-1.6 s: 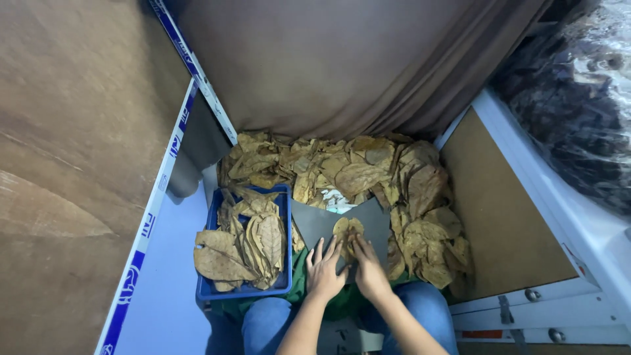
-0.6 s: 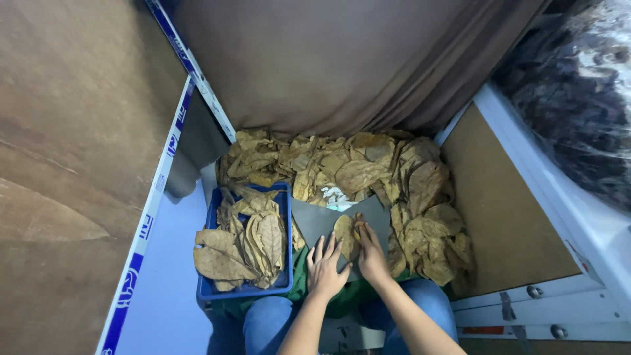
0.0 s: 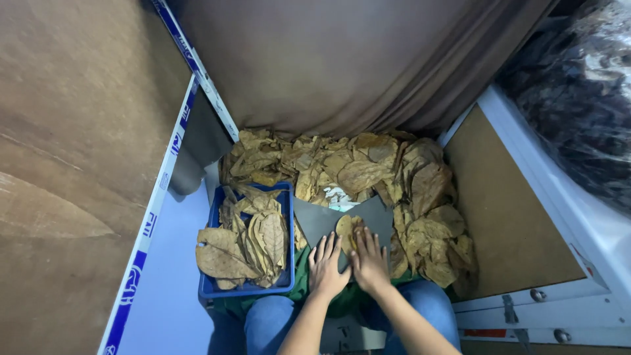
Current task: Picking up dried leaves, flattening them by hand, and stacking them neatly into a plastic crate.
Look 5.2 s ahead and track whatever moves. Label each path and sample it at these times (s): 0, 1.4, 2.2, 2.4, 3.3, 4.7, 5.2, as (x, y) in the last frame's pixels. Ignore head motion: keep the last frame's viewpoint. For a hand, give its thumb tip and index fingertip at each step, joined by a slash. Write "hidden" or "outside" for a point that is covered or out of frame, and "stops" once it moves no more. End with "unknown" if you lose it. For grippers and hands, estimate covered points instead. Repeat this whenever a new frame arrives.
small yellow-tan dried leaf: (348, 234) (334, 242) (344, 242) stops
stained brown wiping rag: (361, 235) (367, 224) (346, 254) (350, 250) (349, 258) (353, 240) (353, 235)
left hand: (351, 263)/(341, 235) (348, 271)/(349, 264) (343, 271)/(338, 249) (341, 271)/(339, 250) (344, 276)/(339, 252) (347, 275)/(342, 252) (351, 272)/(343, 250)
right hand: (351, 250)/(358, 231) (362, 245)/(363, 228) (344, 280)/(346, 257) (341, 270)/(348, 249) (346, 286)/(350, 260) (343, 260)/(347, 239) (358, 256)/(352, 235)

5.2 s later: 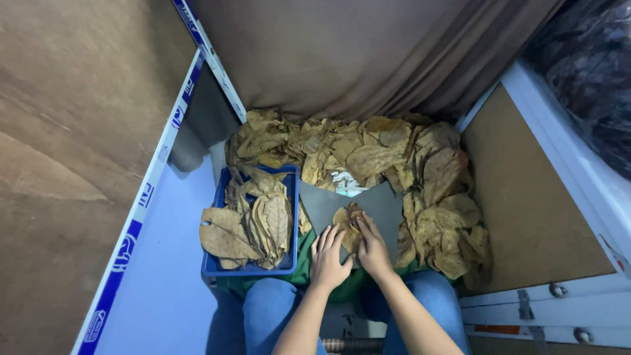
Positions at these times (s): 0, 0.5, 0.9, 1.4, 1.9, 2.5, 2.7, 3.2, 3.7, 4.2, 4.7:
stained brown wiping rag: (357, 219) (354, 230) (356, 212) (352, 242) (355, 212) (348, 246) (348, 242) (342, 214) (343, 247) (338, 214) (344, 240)
left hand: (353, 256)/(346, 233) (345, 256)/(344, 231) (350, 256)/(345, 231) (349, 262)/(342, 233) (350, 258)/(342, 231) (347, 265)/(338, 229) (343, 256)/(333, 226) (350, 260)/(332, 227) (345, 265)/(334, 229) (347, 262)/(329, 227) (349, 261)/(334, 232)
right hand: (362, 240)/(356, 218) (343, 249)/(350, 228) (345, 232)/(352, 210) (345, 266)/(351, 242) (345, 230)/(351, 210) (346, 266)/(345, 244) (341, 256)/(342, 235) (342, 237)/(338, 211) (346, 264)/(340, 247) (333, 233)/(330, 211) (353, 254)/(338, 235)

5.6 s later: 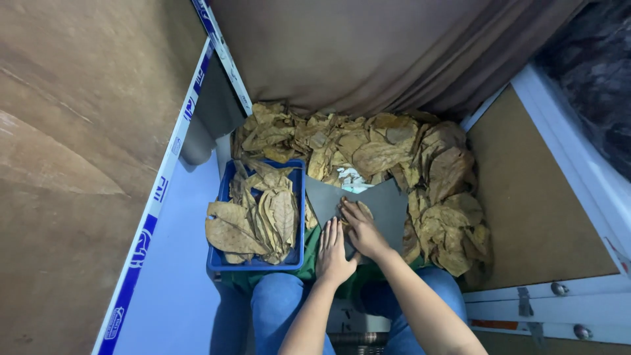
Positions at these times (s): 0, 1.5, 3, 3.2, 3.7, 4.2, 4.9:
small yellow-tan dried leaf: (355, 219) (357, 218) (356, 216) (357, 208) (280, 203) (281, 208) (281, 208)
brown oval dried leaf: (377, 157) (377, 157) (377, 157) (377, 157) (377, 157) (371, 155) (348, 203)
stained brown wiping rag: (347, 210) (360, 235) (382, 212) stops
left hand: (360, 255)/(341, 223) (359, 251)/(351, 225) (346, 235)/(340, 210) (346, 239)/(336, 208) (359, 240)/(357, 221) (360, 239)/(357, 217) (346, 229)/(334, 209)
right hand: (352, 232)/(342, 210) (369, 253)/(359, 231) (358, 250)/(352, 221) (360, 224)/(354, 207) (289, 229)/(268, 214) (383, 171)/(370, 152) (349, 230)/(360, 207)

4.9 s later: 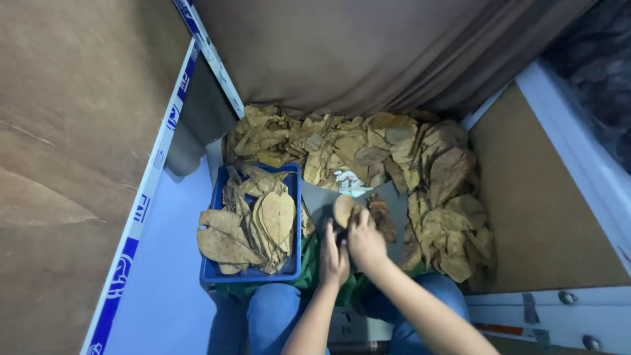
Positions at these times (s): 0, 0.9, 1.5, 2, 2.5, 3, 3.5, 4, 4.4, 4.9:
brown oval dried leaf: (346, 211) (362, 237) (359, 229) (360, 232) (360, 228) (354, 232) (357, 243) (351, 239) (356, 243) (356, 238)
stained brown wiping rag: (383, 218) (382, 228) (366, 228) (368, 231) (363, 242) (374, 225) (362, 247) (366, 222) (377, 223) (363, 244)
left hand: (344, 240)/(331, 220) (354, 232)/(334, 207) (359, 255)/(350, 229) (359, 260)/(350, 227) (355, 262)/(349, 231) (358, 261)/(346, 233) (352, 265)/(344, 238) (356, 262)/(343, 238) (357, 265)/(346, 238) (351, 269)/(345, 237)
right hand: (347, 240)/(358, 216) (394, 254)/(387, 232) (358, 247)/(364, 224) (378, 253)/(374, 230) (355, 262)/(364, 238) (364, 243)/(375, 222) (375, 276)/(368, 253) (359, 240)/(363, 218) (381, 244)/(379, 220) (349, 269)/(358, 243)

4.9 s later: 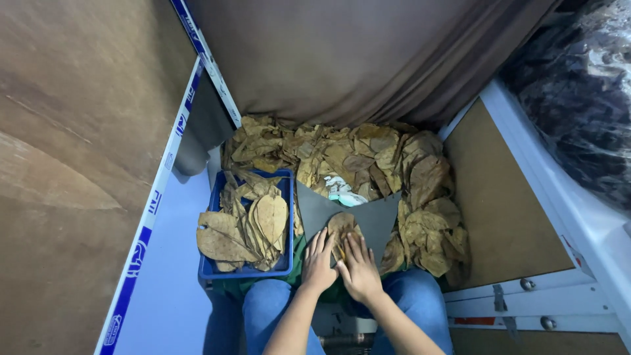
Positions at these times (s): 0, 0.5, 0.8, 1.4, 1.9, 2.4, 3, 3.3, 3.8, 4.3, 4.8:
stained brown wiping rag: (350, 242) (353, 223) (343, 254) (355, 224) (341, 254) (341, 224) (342, 245) (340, 243) (333, 217) (342, 254) (334, 220)
right hand: (337, 261)/(345, 238) (357, 240)/(350, 221) (347, 270)/(341, 252) (343, 238)/(350, 218) (341, 267)/(338, 249) (330, 243)/(336, 223) (345, 265)/(336, 246) (329, 262)/(332, 238) (334, 240)/(326, 217) (337, 272)/(335, 251) (330, 244)/(327, 219)

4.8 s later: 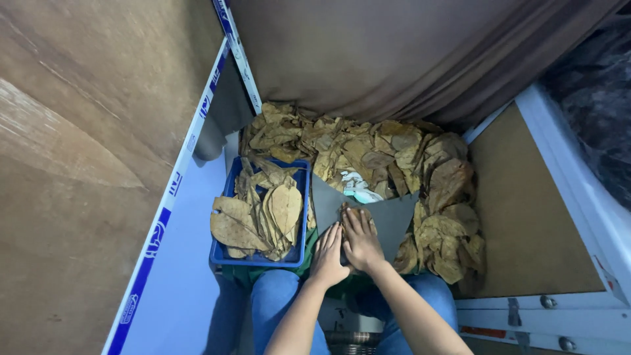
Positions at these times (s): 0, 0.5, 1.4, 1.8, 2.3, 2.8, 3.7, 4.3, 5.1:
stained brown wiping rag: (350, 217) (354, 240) (357, 214) (357, 251) (382, 215) (382, 214) (362, 249) (363, 223) (384, 235)
left hand: (350, 266)/(341, 229) (354, 267)/(345, 236) (357, 261)/(346, 230) (353, 260)/(344, 228) (359, 260)/(341, 227) (358, 248)/(353, 249) (353, 259)/(352, 241) (351, 263)/(350, 239) (359, 265)/(354, 242)
right hand: (345, 241)/(343, 216) (359, 262)/(349, 237) (350, 230)/(352, 210) (352, 266)/(352, 243) (373, 224)/(377, 207) (358, 233)/(355, 228) (365, 265)/(363, 242) (351, 237)/(359, 216) (387, 258)/(384, 236)

